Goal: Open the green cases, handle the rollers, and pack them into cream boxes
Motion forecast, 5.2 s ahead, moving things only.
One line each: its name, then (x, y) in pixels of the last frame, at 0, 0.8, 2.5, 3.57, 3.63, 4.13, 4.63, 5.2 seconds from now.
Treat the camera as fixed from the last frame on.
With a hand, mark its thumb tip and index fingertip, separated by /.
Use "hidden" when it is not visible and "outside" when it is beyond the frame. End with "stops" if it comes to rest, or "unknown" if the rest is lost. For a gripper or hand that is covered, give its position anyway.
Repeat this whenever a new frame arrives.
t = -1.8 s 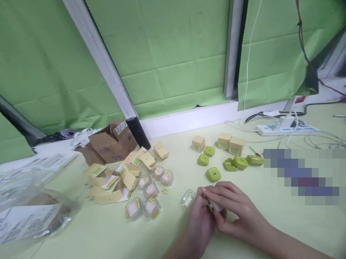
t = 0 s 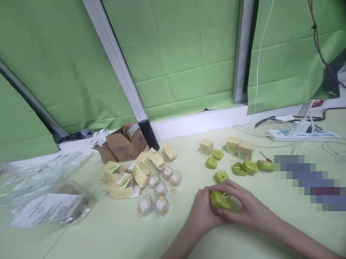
green case lid: (220, 200) (219, 204) (232, 179) (224, 186) (225, 185) (218, 188) hidden hidden
clear plastic case cup: (214, 208) (215, 211) (232, 190) (233, 189) (234, 189) (227, 191) hidden hidden
pink roller: hidden hidden (233, 188) (232, 187) (232, 187) (225, 187) hidden hidden
cream box with green label: (170, 152) (170, 150) (222, 216) (226, 221) (225, 222) (221, 220) (221, 210) (219, 207)
left hand: (227, 218)/(219, 199) (178, 156)/(176, 149) (212, 184)/(219, 188) (219, 196)/(210, 190) (220, 197)/(210, 191) (218, 199)/(209, 188) (214, 191)/(212, 186) (212, 189)/(211, 189)
right hand: (223, 208)/(211, 190) (223, 214)/(208, 197) (234, 174)/(226, 174) (223, 192)/(218, 178) (224, 192)/(218, 178) (224, 196)/(218, 178) (217, 191)/(213, 190) (218, 187)/(218, 195)

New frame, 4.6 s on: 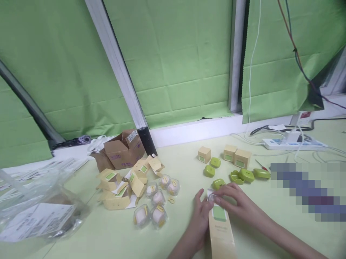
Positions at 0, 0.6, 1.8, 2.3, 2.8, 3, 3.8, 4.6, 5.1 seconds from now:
cream box with green label: (220, 219) (219, 218) (219, 217) (220, 218) (224, 218) (222, 217) (220, 219) (193, 162) (195, 159)
clear plastic case cup: (173, 187) (173, 187) (173, 187) (173, 187) (173, 187) (173, 187) (173, 187) (173, 188) (195, 190)
pink roller: (173, 186) (173, 186) (173, 186) (173, 186) (173, 186) (173, 186) (173, 186) (173, 188) (194, 189)
right hand: (216, 200)/(212, 199) (217, 196)/(216, 204) (216, 195)/(217, 206) (218, 199)/(220, 210) (218, 223)/(212, 207) (220, 202)/(209, 194) (223, 224)/(215, 224) (183, 156)/(184, 151) (199, 180)/(195, 178)

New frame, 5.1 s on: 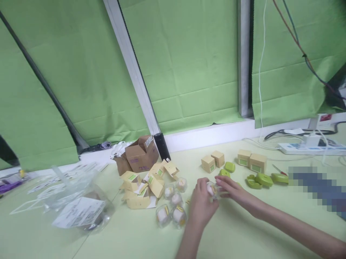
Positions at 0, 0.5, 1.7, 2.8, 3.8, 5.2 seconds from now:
green case lid: (236, 188) (236, 188) (228, 184) (235, 196) (240, 203) (244, 217)
clear plastic case cup: (212, 191) (216, 189) hidden (220, 193) stops
pink roller: (211, 189) (234, 207) (260, 188) (254, 206) (260, 206) (243, 210)
left hand: (210, 200)/(210, 184) (213, 200)/(224, 187) (235, 191)/(225, 181) (241, 202)/(240, 197) (231, 198)/(229, 195) (234, 198)/(247, 202)
right hand: (216, 180)/(211, 179) (229, 191)/(225, 196) (248, 177)/(244, 173) (241, 201)/(240, 207) (244, 213)/(240, 196) (243, 212)/(228, 197)

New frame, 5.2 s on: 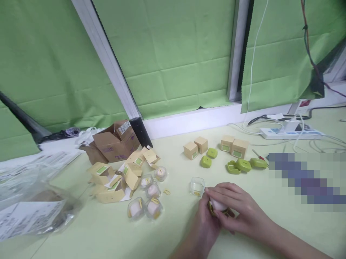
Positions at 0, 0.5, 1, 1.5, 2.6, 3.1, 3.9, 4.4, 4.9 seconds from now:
green case lid: (219, 212) (216, 216) (212, 204) (208, 206) (217, 183) (214, 200) (214, 201) (225, 164) hidden
clear plastic case cup: (197, 186) (197, 186) (197, 186) (197, 186) (207, 193) (210, 208) (217, 184) (221, 169) hidden
pink roller: (218, 205) (220, 212) (212, 203) (213, 206) hidden hidden hidden hidden hidden
cream box with green label: (150, 156) (150, 156) (150, 156) (150, 156) (150, 156) (150, 156) (160, 136) (233, 213) (223, 203)
left hand: (210, 192)/(224, 194) (211, 199)/(221, 201) (218, 202)/(216, 192) (224, 210)/(213, 201) (214, 205)/(199, 188) (227, 228)/(206, 193) (164, 146)/(151, 132) (231, 225)/(214, 182) (219, 204)/(215, 182)
right hand: (219, 207)/(204, 194) (219, 214)/(204, 204) (221, 218)/(211, 191) (229, 215)/(230, 214) (218, 190)/(214, 174) (218, 212)/(204, 194) (222, 213)/(206, 194) (229, 167)/(220, 164) unknown

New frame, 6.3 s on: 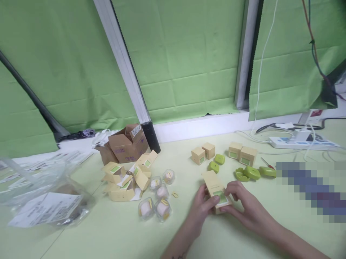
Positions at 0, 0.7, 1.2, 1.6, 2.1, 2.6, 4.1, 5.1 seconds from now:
cream box with green label: (218, 196) (224, 202) (225, 203) (224, 204) (189, 157) stops
clear plastic case cup: (169, 177) (169, 177) (169, 177) (169, 177) (169, 177) (189, 177) hidden (207, 191)
pink roller: (169, 176) (169, 176) (169, 176) (169, 176) (169, 176) (188, 177) (242, 214) (234, 187)
green case lid: (252, 173) (252, 173) (252, 173) (252, 173) (252, 173) (252, 173) (221, 194) (217, 212)
left hand: (219, 196)/(215, 184) (230, 219)/(216, 193) (230, 219)/(216, 192) (229, 219)/(216, 192) (192, 161)/(186, 155) (187, 185)/(189, 170) (221, 198)/(217, 180) (220, 191)/(219, 197)
right hand: (224, 205)/(224, 199) (230, 199)/(230, 201) (223, 188)/(222, 195) (221, 188)/(218, 188) (226, 188)/(223, 188) (224, 192)/(218, 189) (229, 195)/(230, 207) (233, 182)/(225, 183)

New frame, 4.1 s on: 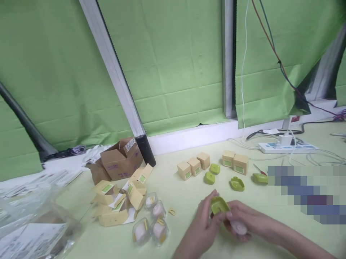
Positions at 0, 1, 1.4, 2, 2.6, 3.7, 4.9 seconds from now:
pink roller: (240, 227) (230, 198) (237, 206) (243, 213) (242, 211) (249, 216) (229, 192)
green case lid: (219, 207) (217, 227) (222, 224) (220, 206) (225, 208) (230, 221) (221, 209)
left hand: (219, 212)/(214, 192) (217, 204)/(217, 210) (214, 205)/(223, 210) (218, 206)/(219, 199) (223, 210)/(223, 205) (224, 215)/(224, 215) (218, 213)/(214, 200)
right hand: (225, 207)/(228, 220) (229, 193)/(222, 194) (221, 200)/(224, 211) (226, 208)/(224, 211) (228, 208)/(226, 216) (232, 234)/(218, 209) (230, 198)/(222, 185)

